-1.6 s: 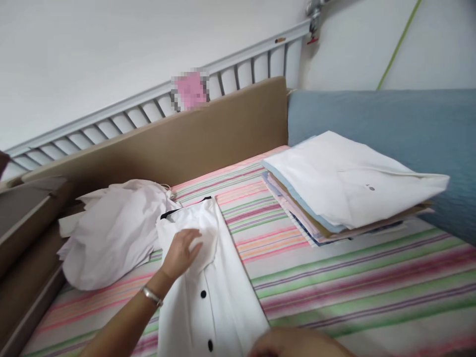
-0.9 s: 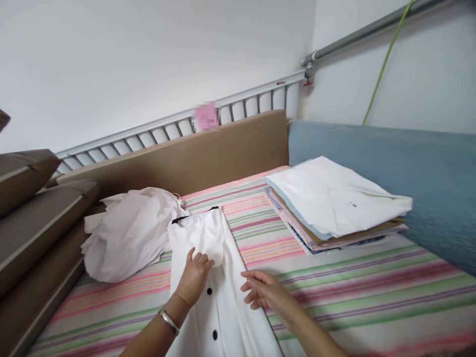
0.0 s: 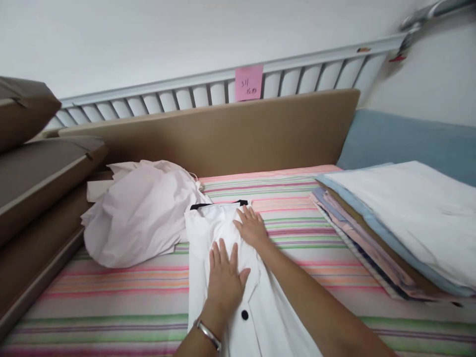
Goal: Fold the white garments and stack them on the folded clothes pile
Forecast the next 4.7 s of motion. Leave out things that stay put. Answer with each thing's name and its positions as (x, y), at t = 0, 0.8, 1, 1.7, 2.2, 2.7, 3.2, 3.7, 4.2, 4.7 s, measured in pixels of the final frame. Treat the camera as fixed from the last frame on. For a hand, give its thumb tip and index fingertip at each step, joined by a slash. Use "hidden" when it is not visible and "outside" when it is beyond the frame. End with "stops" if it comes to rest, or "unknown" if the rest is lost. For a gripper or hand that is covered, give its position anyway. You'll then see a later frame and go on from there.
white buttoned blouse with black collar: (242, 297) (242, 297) (242, 297) (243, 308) outside outside (239, 327) (233, 334) (238, 336) (238, 332)
left hand: (245, 269)/(236, 244) outside outside outside unknown
right hand: (235, 221)/(238, 210) outside outside outside unknown

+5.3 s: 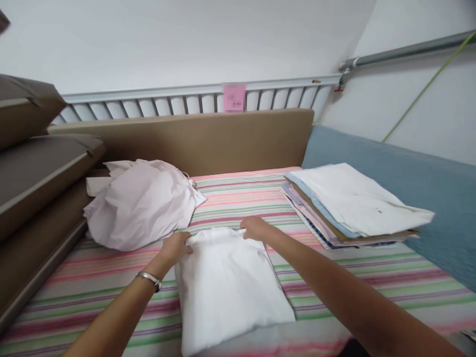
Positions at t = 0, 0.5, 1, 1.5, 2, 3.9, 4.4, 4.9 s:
white buttoned blouse with black collar: (229, 286) (221, 233) (227, 281) (233, 290) (231, 282) hidden (224, 287) (224, 286)
left hand: (190, 251)/(191, 243) (169, 256)/(185, 247) (176, 337)/(197, 314) (178, 329)/(176, 314) (175, 315)/(177, 313) unknown
right hand: (246, 237)/(241, 231) (270, 230)/(261, 229) (285, 303)/(266, 297) (301, 300)/(289, 292) (288, 281)/(283, 269) (238, 247)/(240, 231) unknown

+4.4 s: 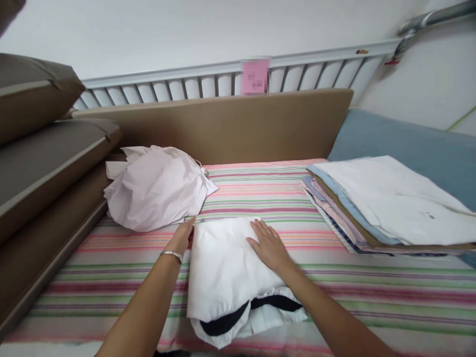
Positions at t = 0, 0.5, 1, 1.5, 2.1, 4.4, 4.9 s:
white buttoned blouse with black collar: (232, 276) (233, 275) (233, 275) (234, 276) (233, 274) (239, 272) (241, 272)

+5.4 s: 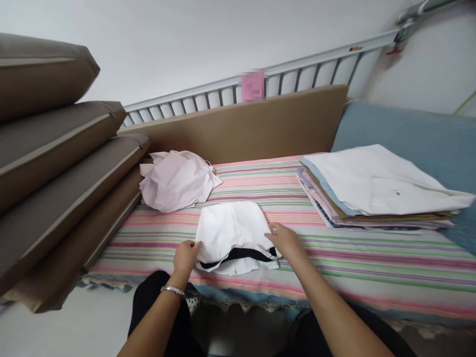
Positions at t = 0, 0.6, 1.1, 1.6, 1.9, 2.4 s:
left hand: (200, 241)/(199, 248) (201, 244)/(201, 246) (201, 247)/(200, 249) (204, 245)/(202, 251) (201, 250)/(201, 253) (214, 266)/(214, 258)
right hand: (267, 233)/(268, 226) (272, 235)/(269, 227) (274, 239)/(272, 233) (251, 265)/(245, 254) (249, 252)/(245, 249) (251, 245)/(248, 235)

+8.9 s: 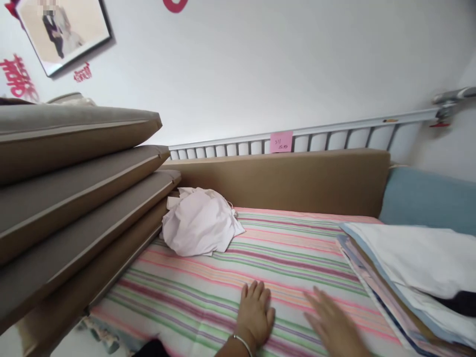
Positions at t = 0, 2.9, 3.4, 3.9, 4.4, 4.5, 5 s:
white crew-neck T-shirt: (201, 223) outside outside outside outside outside (244, 232)
right hand: (309, 311)/(304, 292) outside/(321, 354) outside outside outside outside outside

